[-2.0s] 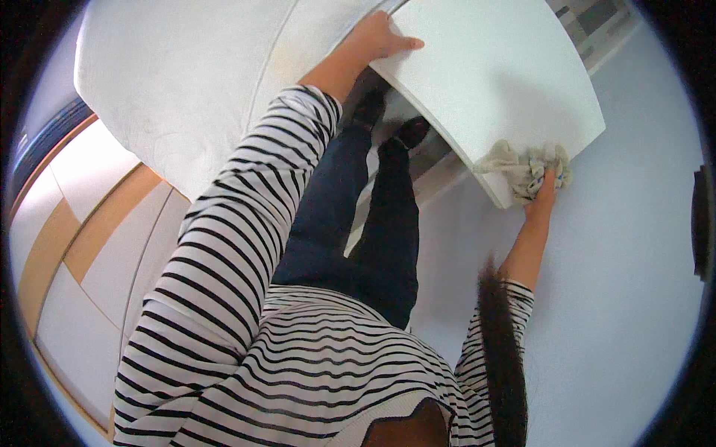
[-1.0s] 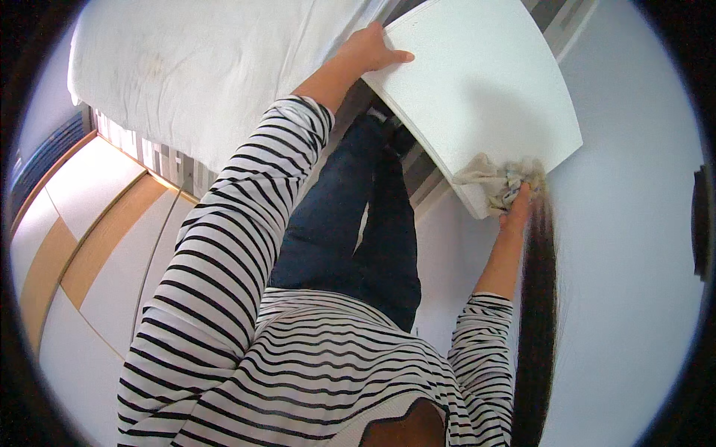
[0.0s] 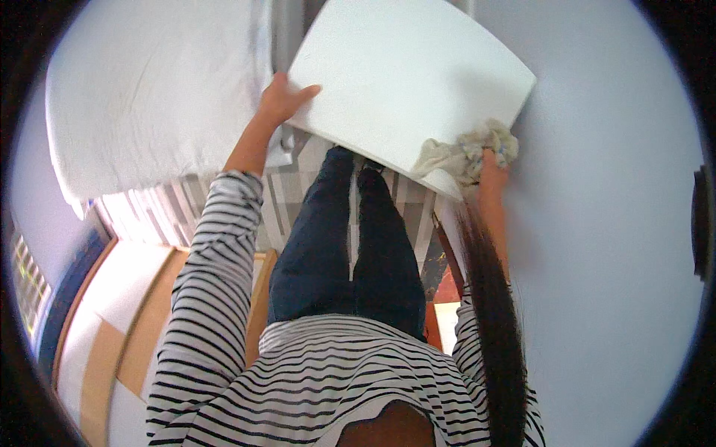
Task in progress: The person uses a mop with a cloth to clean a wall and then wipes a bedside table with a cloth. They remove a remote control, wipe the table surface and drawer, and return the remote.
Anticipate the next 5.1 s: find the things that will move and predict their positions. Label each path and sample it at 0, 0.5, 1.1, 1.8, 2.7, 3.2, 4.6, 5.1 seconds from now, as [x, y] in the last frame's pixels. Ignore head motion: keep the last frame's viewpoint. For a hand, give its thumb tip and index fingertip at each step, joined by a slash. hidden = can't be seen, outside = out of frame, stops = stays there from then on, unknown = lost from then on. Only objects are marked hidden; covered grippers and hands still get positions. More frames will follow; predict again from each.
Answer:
white bedside table: [405, 89] [406, 75] [396, 97] [388, 52] [412, 138] [411, 191] [430, 198] [426, 187]
beige cleaning cloth: [470, 156] [475, 148] [479, 146] [454, 132] [409, 228] [372, 271] [468, 221] [381, 200]
left hand: [318, 88]/[284, 76] [316, 101]/[284, 94] [319, 142]/[295, 142] [282, 58]/[259, 53] [355, 87]/[340, 63] [390, 151]/[389, 122] [377, 155]/[401, 124] [366, 171]/[383, 120]
right hand: [486, 147]/[494, 143] [489, 142]/[504, 141] [492, 140]/[509, 137] [470, 135]/[491, 143] [423, 228]/[433, 236] [390, 282]/[390, 280] [450, 213]/[471, 224] [374, 214]/[387, 201]

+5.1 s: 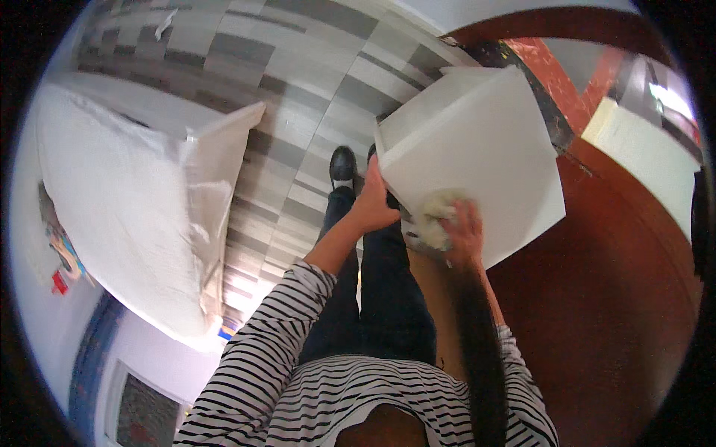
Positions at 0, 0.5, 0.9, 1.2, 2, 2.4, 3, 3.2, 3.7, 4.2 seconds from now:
beige cleaning cloth: [437, 218] [511, 94] [332, 170] [343, 163] [469, 104] [395, 134] [476, 93] [434, 100] [488, 102] [452, 86]
left hand: [404, 209]/[377, 153] [428, 201]/[383, 159] [322, 179]/[339, 165] [318, 149]/[337, 144] [463, 103]/[466, 97] [393, 136]/[390, 136] [464, 85]/[469, 80] [425, 95]/[427, 92] [483, 110]/[487, 100] [450, 79]/[443, 79]
right hand: [441, 232]/[443, 216] [496, 107]/[522, 92] [330, 198]/[340, 165] [496, 101]/[513, 85] [536, 89]/[533, 92] [541, 95]/[533, 100] [543, 96]/[535, 101] [547, 102]/[539, 109] [545, 102]/[538, 106] [552, 114]/[548, 114]

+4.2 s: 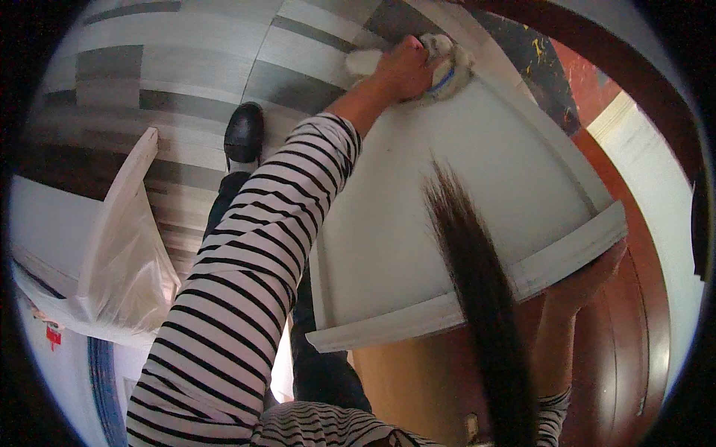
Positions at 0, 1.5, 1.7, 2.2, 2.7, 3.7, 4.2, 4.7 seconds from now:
white bedside table: [453, 207] [449, 206] [457, 199] [443, 194] [447, 205] [443, 201] [445, 208] [444, 208]
beige cleaning cloth: [439, 69] [567, 144] [471, 59] [397, 69] [481, 60] [331, 46] [421, 65] [333, 154]
left hand: [437, 60]/[423, 55] [577, 150]/[556, 120] [478, 53]/[459, 49] [394, 71]/[385, 73] [458, 61]/[450, 48] [291, 35]/[322, 30] [416, 64]/[398, 53] [335, 153]/[327, 145]
right hand: [613, 240]/[603, 213] [609, 232]/[586, 207] [611, 236]/[589, 213] [613, 240]/[589, 213] [610, 245]/[592, 218] [606, 228]/[591, 206] [613, 234]/[600, 207] [605, 222]/[595, 201]

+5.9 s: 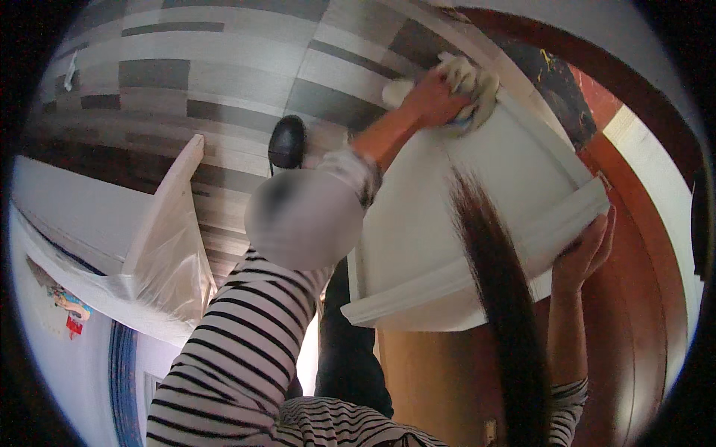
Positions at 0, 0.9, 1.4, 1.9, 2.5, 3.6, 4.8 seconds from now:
beige cleaning cloth: [468, 94] [436, 83] [357, 151] [345, 240] [337, 151] [343, 199] [329, 128]
left hand: [470, 96]/[458, 84] [428, 87]/[430, 78] [358, 143]/[352, 143] [348, 261]/[336, 229] [337, 152]/[340, 155] [358, 184]/[354, 180] [326, 140]/[324, 133]
right hand: [605, 214]/[590, 198] [606, 218]/[589, 200] [600, 209]/[593, 189] [611, 201]/[597, 181] [624, 198]/[603, 179] [622, 217]/[604, 195] [625, 216]/[609, 199]

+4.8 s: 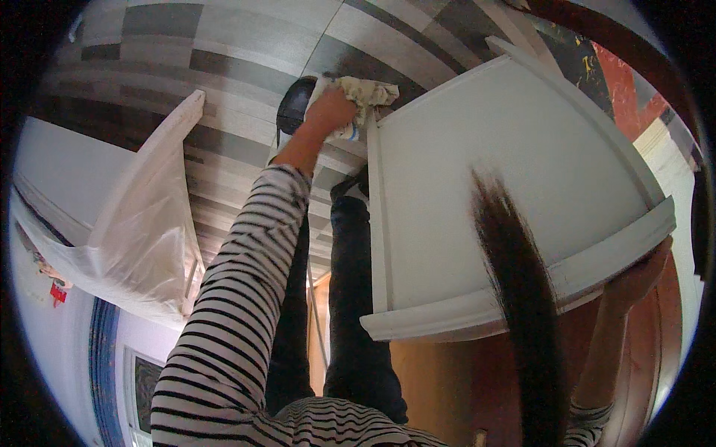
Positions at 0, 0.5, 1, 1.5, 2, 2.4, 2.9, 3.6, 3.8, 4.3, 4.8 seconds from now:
white bedside table: [503, 201] [504, 205] [509, 207] [511, 228] [527, 263] [527, 263] [488, 191] [437, 103] [419, 79] [430, 104] [425, 120]
beige cleaning cloth: [358, 101] [378, 100] [300, 100] [322, 94] [653, 320] [489, 347] [481, 301] [508, 335] [573, 323] [492, 344] [631, 287]
left hand: [353, 112]/[350, 105] [362, 121]/[363, 111] [288, 103]/[289, 105] [224, 109]/[289, 41] [560, 414]/[632, 318] [523, 392]/[578, 366] [551, 193]/[519, 140] outside outside outside outside
right hand: [662, 244]/[649, 224] [663, 246]/[652, 226] [662, 234]/[651, 209] [637, 198]/[639, 188] [620, 379]/[653, 258] [486, 370]/[493, 334] [472, 313]/[474, 302] [483, 367]/[502, 332] [558, 349]/[567, 313] [462, 377]/[488, 345] [615, 302]/[620, 285]

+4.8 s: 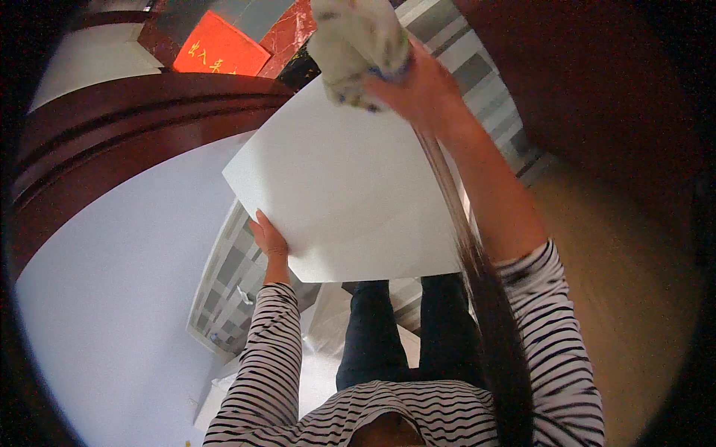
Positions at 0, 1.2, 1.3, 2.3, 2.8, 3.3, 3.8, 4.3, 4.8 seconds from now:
white bedside table: [352, 184] [375, 152] [373, 150] [366, 156] [355, 173] [355, 174] [345, 177] [340, 176] [356, 181]
beige cleaning cloth: [360, 50] [409, 204] [406, 204] [364, 180] [406, 98] [422, 199] [346, 154] [435, 171] [300, 134]
left hand: [257, 211]/[259, 210] [310, 91]/[309, 62] [308, 94]/[306, 63] [275, 107]/[273, 83] [279, 112]/[276, 86] [280, 115]/[277, 89] [264, 115]/[263, 96] [262, 115]/[264, 96] [247, 108]/[260, 97]
right hand: [370, 84]/[386, 46] [408, 261]/[427, 196] [404, 256]/[421, 189] [359, 225]/[385, 161] [396, 113]/[412, 93] [426, 200]/[422, 180] [341, 203]/[329, 153] [436, 182]/[438, 155] [321, 154]/[306, 108]

